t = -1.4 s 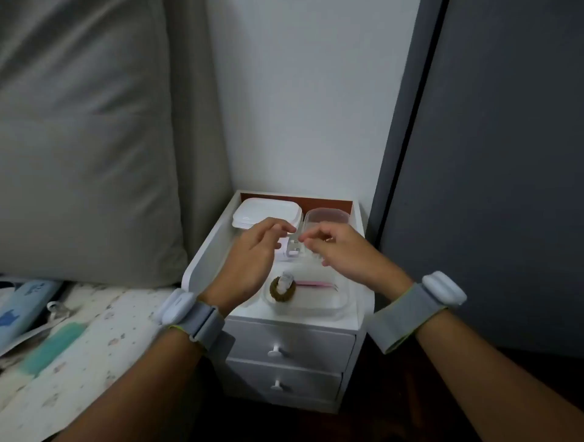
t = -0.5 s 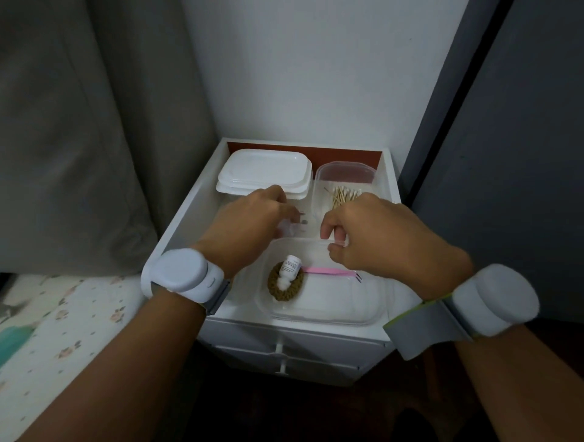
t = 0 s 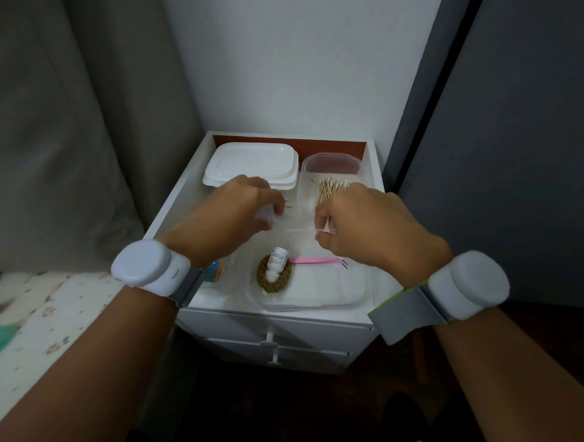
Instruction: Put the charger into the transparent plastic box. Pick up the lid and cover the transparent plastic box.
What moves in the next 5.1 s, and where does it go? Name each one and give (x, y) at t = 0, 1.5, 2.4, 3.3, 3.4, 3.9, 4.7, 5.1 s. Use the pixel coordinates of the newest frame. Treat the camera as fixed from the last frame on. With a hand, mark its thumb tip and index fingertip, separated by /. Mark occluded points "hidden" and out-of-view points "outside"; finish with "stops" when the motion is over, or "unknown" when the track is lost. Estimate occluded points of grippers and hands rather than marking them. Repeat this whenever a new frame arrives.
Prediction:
white plug charger: (271, 213) (301, 275) (301, 275) hidden hidden hidden hidden hidden
large white plastic lid: (252, 161) (263, 162) (255, 136) (289, 261) (290, 263) (296, 269) stops
left hand: (275, 223)/(282, 210) (255, 181)/(259, 160) (230, 145)/(235, 138) (294, 224)/(296, 223) (298, 228)/(298, 225) (304, 229)/(308, 221) (294, 289)/(301, 233) (286, 255)/(292, 227)
right hand: (317, 225)/(314, 223) (330, 228)/(318, 225) (335, 233)/(318, 227) (347, 226)/(345, 243) (349, 223)/(331, 233) (299, 261)/(303, 239) (303, 294)/(299, 236) (330, 219)/(319, 212)

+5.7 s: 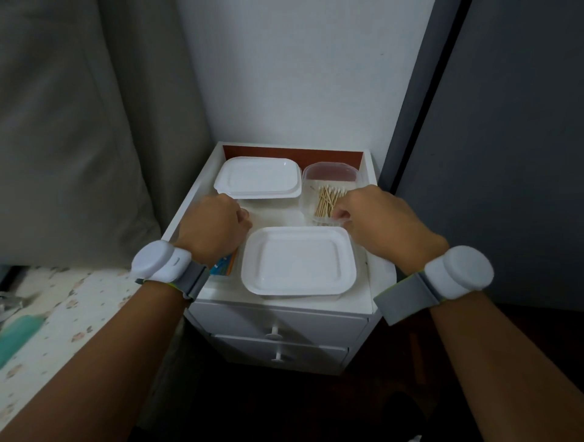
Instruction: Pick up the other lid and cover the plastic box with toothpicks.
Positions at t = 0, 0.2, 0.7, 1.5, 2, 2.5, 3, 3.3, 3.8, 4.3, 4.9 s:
small beige tape roll: (245, 215) (244, 214) (285, 193) (334, 205) (334, 205) hidden hidden hidden hidden hidden hidden
small white plastic lid: (258, 176) (258, 176) (258, 176) (270, 176) (269, 154) (310, 171) (327, 188) (331, 191) (330, 194) (329, 189) (327, 189)
clear plastic box with toothpicks: (329, 193) (330, 193) (333, 192) (334, 192) (331, 194) (339, 196) (331, 209) stops
left hand: (246, 212)/(233, 230) (243, 210)/(233, 222) (290, 181)/(282, 194) (274, 201)/(272, 162) (255, 151)/(256, 145) (296, 153)/(292, 163) (315, 172)/(297, 172) (321, 178)/(302, 170) (325, 212)/(323, 183) (321, 208)/(320, 190) (322, 202)/(323, 201)
right hand: (352, 216)/(334, 212) (353, 219)/(332, 213) (351, 219)/(333, 214) (352, 222)/(329, 219) (350, 223)/(328, 217) (349, 216)/(338, 220) (348, 223)/(337, 220) (340, 210)/(335, 196) (343, 210)/(342, 199) (339, 208)/(334, 190) (340, 209)/(336, 201)

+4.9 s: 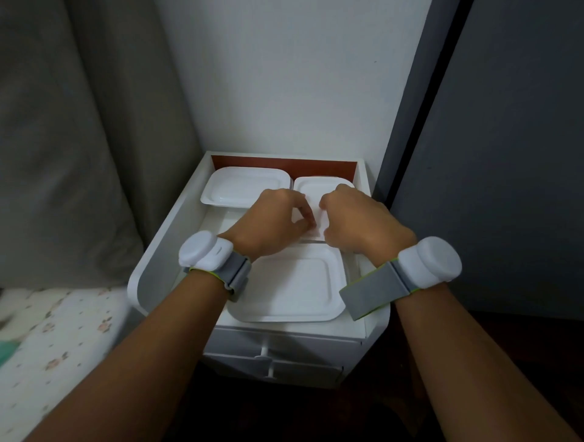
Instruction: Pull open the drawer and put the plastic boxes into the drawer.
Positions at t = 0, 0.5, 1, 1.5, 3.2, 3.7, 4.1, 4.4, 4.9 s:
large white plastic lid: (288, 283) (288, 283) (267, 279) (266, 279) (266, 364) (285, 346) (290, 327) (290, 321) (279, 352)
large transparent plastic box: (288, 294) (288, 294) (274, 287) (275, 292) (271, 378) (288, 352) (290, 337) (288, 330) (281, 367)
white drawer with knob: (267, 345) (267, 345) (267, 345) (272, 353) outside outside stops
left hand: (313, 217)/(315, 217) (248, 245)/(254, 245) (254, 369)/(270, 381) (270, 376)/(271, 365) outside outside outside unknown
right hand: (332, 225)/(328, 216) (274, 273)/(269, 259) (271, 289)/(271, 266) (255, 304)/(267, 274) (284, 404)/(279, 387) (248, 419)/(252, 405) (269, 389)/(260, 348) (270, 374)/(258, 330) (247, 301)/(243, 292)

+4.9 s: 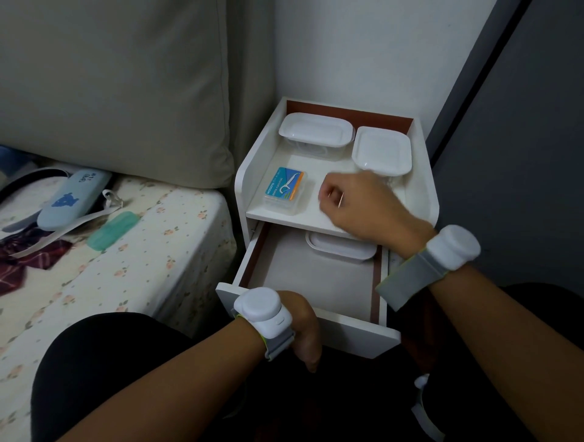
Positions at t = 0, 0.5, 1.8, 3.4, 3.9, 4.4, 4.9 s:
small white plastic lid: (382, 150) (374, 166) (315, 252) (338, 242) stops
clear plastic box with toothpicks: (382, 172) (369, 186) (307, 274) (338, 251) stops
clear plastic box with white lid: (316, 135) (316, 135) (316, 135) (316, 135) (315, 132) (320, 134) (359, 161)
left hand: (313, 359)/(295, 353) (314, 361)/(291, 344) (312, 359)/(294, 336) (319, 356)/(288, 346) unknown
right hand: (327, 195)/(322, 192) (359, 210)/(353, 183) (324, 271)/(317, 262) (316, 200)/(315, 201) (323, 164)/(320, 148) (322, 157)/(315, 137) (344, 179)/(345, 166)

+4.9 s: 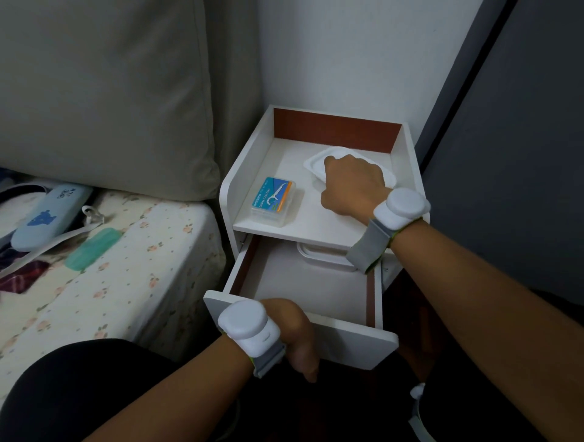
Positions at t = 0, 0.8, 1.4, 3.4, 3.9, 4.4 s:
clear plastic box with white lid: (347, 170) (315, 286) (311, 289) (304, 301) stops
blue-labelled dental floss box: (273, 199) (273, 199) (273, 199) (262, 273) (269, 272) (269, 272)
white drawer with knob: (303, 332) (303, 332) (303, 332) (303, 332) (303, 332) (309, 322)
left hand: (316, 367)/(293, 355) (307, 375)/(273, 361) (312, 368)/(282, 359) unknown
right hand: (333, 187)/(333, 175) (324, 288)/(325, 284) (330, 297)/(334, 303) (262, 291)/(264, 266) (312, 334)/(319, 340) (324, 354)/(333, 351)

